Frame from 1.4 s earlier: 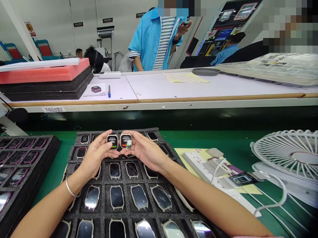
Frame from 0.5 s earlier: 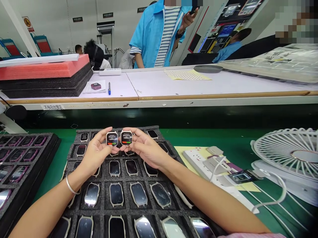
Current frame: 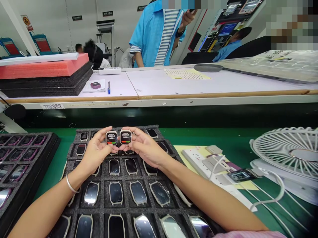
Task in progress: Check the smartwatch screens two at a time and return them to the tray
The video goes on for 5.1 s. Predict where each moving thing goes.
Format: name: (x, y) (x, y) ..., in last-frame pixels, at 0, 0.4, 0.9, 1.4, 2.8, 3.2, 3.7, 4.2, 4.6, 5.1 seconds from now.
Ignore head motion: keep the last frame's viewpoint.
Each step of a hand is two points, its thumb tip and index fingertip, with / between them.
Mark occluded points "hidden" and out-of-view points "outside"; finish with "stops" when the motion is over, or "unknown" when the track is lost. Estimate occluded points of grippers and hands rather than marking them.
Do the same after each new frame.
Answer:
silver-cased smartwatch: (111, 138) (111, 139) (115, 141) (115, 141) (111, 135) (108, 109) (105, 65) (109, 92) (112, 138) (112, 140)
silver-cased smartwatch: (126, 137) (125, 138) (127, 140) (127, 140) (125, 135) (124, 108) (129, 65) (130, 92) (126, 138) (127, 140)
left hand: (116, 145)/(112, 128) (117, 143)/(113, 129) (116, 142)/(116, 131) (115, 145)/(116, 131) (115, 141)/(111, 125) (110, 117)/(110, 95) (113, 74)/(106, 41) (118, 103)/(110, 74) (118, 146)/(115, 126) (117, 144)/(115, 131)
right hand: (127, 145)/(123, 130) (124, 145)/(122, 131) (124, 142)/(123, 134) (126, 146)/(123, 134) (125, 141)/(121, 128) (129, 100)/(121, 99) (133, 59)/(125, 49) (132, 105)/(124, 80) (129, 146)/(122, 131) (128, 144)/(122, 133)

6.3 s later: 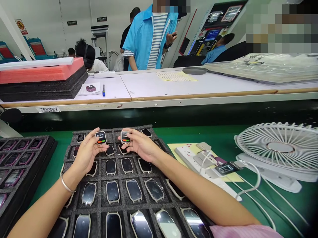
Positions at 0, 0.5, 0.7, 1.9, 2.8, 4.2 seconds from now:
silver-cased smartwatch: (101, 137) (106, 140) (107, 141) hidden hidden hidden
silver-cased smartwatch: (125, 137) (124, 139) (124, 139) hidden (116, 137) hidden
silver-cased smartwatch: hidden hidden hidden (134, 134) (101, 137) (105, 141)
silver-cased smartwatch: (146, 133) (146, 133) (146, 133) (147, 133) (123, 137) (117, 143)
left hand: (101, 136)/(100, 128) (104, 139)/(106, 131) (106, 139)/(106, 132) (131, 135)/(128, 133) (111, 141)/(107, 137) (111, 144)/(109, 135)
right hand: (125, 134)/(123, 131) (121, 141)/(120, 133) (121, 141)/(120, 134) (144, 128)/(147, 129) (124, 135)/(119, 132) (121, 147)/(113, 136)

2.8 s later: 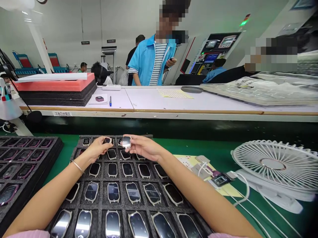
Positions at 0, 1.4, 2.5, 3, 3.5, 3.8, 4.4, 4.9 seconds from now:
silver-cased smartwatch: (107, 141) (110, 144) (110, 144) (110, 145) (111, 145) (110, 145) (111, 145) (113, 144)
silver-cased smartwatch: (126, 141) (121, 145) (122, 146) (122, 147) (122, 147) (122, 147) (122, 147) (125, 144)
right hand: (127, 140)/(123, 137) (125, 149)/(118, 140) (126, 149)/(118, 140) (126, 150)/(118, 140) (126, 150)/(119, 141) (126, 149)/(119, 140) (126, 149)/(118, 140) (127, 138)/(122, 138)

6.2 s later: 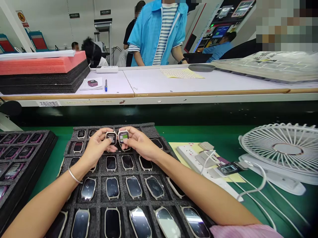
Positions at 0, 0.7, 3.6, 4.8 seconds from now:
silver-cased smartwatch: (111, 138) (113, 140) (107, 144) (108, 139)
left hand: (114, 139)/(112, 132) (112, 136)/(114, 132) (108, 150)/(107, 126) (108, 135)/(109, 131)
right hand: (122, 141)/(119, 132) (123, 134)/(121, 132) (183, 228)/(144, 187) (129, 126)/(122, 130)

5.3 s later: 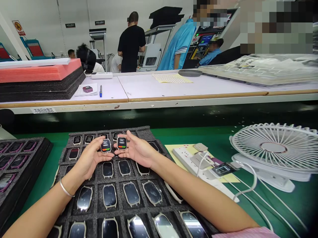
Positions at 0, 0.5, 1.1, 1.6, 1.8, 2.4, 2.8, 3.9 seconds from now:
left hand: (103, 139)/(106, 137) (103, 137)/(106, 135) (110, 146)/(106, 132) (111, 149)/(106, 132) (112, 148)/(106, 132) (110, 146)/(108, 135) (110, 148)/(109, 136) (108, 145)/(106, 134)
right hand: (126, 129)/(118, 136) (125, 129)/(117, 134) (121, 143)/(116, 132) (124, 150)/(116, 131) (122, 148)/(115, 130) (120, 144)/(117, 132) stops

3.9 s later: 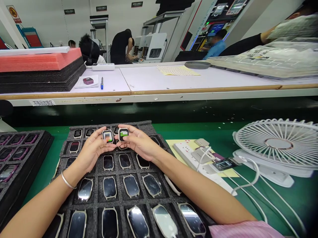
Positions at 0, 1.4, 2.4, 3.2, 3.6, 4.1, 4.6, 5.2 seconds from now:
silver-cased smartwatch: (108, 136) (102, 55) (110, 107) (110, 134) (111, 135) (108, 135) stops
silver-cased smartwatch: (124, 134) (131, 50) (136, 104) (127, 132) (126, 134) (124, 134) (120, 135) (121, 133)
left hand: (109, 138)/(107, 128) (104, 61)/(99, 29) (119, 118)/(111, 88) (114, 138)/(112, 124) (114, 138)/(113, 126) (110, 137)/(109, 127) (108, 132)/(107, 127) (107, 133)/(107, 129)
right hand: (122, 138)/(119, 126) (138, 29)/(124, 28) (136, 120)/(126, 90) (128, 138)/(120, 124) (125, 136)/(120, 126) (124, 138)/(119, 127) (122, 132)/(118, 128) (121, 139)/(118, 129)

